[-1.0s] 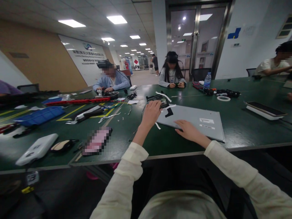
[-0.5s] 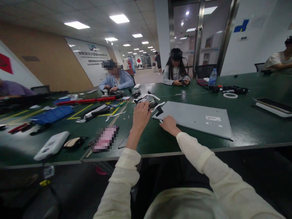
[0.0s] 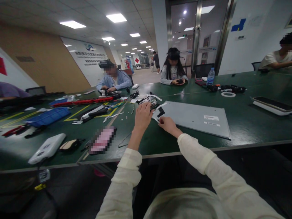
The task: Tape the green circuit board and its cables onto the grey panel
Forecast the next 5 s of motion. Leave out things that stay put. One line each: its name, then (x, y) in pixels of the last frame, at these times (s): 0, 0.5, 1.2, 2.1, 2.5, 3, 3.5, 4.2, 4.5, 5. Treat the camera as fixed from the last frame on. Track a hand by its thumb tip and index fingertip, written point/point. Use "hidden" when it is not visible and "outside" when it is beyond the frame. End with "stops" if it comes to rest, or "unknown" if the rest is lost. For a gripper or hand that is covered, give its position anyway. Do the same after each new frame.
green circuit board in black housing with cables: (149, 103) (154, 101) (184, 111) (171, 122) (171, 122) (171, 122) (173, 122) (176, 120) stops
grey panel: (192, 118) (192, 118) (192, 118) (188, 117) (177, 123) (173, 126) stops
white tape strip: (158, 121) (159, 120) (228, 106) (213, 107) (204, 107) (201, 110) stops
left hand: (153, 111)/(153, 104) (156, 110)/(156, 104) (182, 116)/(186, 110) (157, 114)/(154, 119) (150, 130)/(142, 136) (165, 132)/(159, 120) (171, 128)/(171, 121) (176, 125)/(175, 118) stops
right hand: (159, 124)/(161, 124) (159, 123)/(159, 125) (224, 111)/(224, 112) (211, 111)/(211, 112) (203, 112)/(203, 112) (201, 117)/(200, 113) (199, 118)/(200, 112) stops

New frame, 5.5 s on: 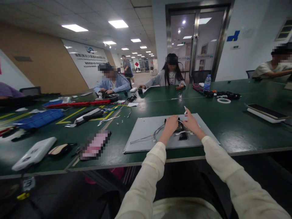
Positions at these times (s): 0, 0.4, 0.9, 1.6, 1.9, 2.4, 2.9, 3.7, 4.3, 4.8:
white tape strip: (185, 110) (186, 110) (188, 112) (184, 111) (184, 112) (190, 112) (188, 118) (189, 115) stops
left hand: (176, 120)/(178, 116) (176, 120)/(177, 117) (175, 121)/(176, 117) (175, 122)/(177, 119) (176, 122)/(177, 120) (174, 120)/(175, 115) (175, 128)/(179, 124) (184, 129)/(183, 131) (178, 128)/(178, 128) (181, 130)/(181, 134)
right hand: (184, 120)/(185, 108) (183, 122)/(186, 109) (183, 122)/(188, 110) (185, 123)/(186, 110) (186, 124)/(186, 111) (189, 125)/(191, 112) (186, 129)/(188, 116) (185, 127)/(188, 113) (186, 128)/(190, 113) (185, 128)/(191, 113)

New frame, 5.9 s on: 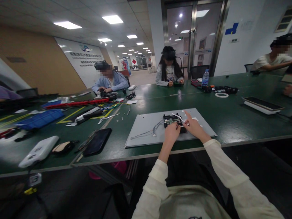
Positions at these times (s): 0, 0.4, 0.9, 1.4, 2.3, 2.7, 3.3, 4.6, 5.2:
white tape strip: (185, 113) (186, 113) (185, 112) (185, 113) (191, 112) (182, 118) (175, 122) (180, 119) (159, 115)
left hand: (179, 126)/(178, 128) (179, 126)/(178, 127) (179, 126)/(178, 128) (179, 126)/(178, 127) (173, 127)/(172, 128) (175, 122)/(174, 121) (171, 122)/(172, 123) (155, 133)/(152, 127) (153, 131)/(153, 127)
right hand: (184, 124)/(184, 112) (184, 124)/(185, 111) (184, 125)/(183, 113) (184, 125)/(183, 112) (191, 121)/(191, 111) (184, 123)/(182, 123) (182, 127)/(179, 120) (185, 122)/(183, 122) (167, 120)/(164, 120)

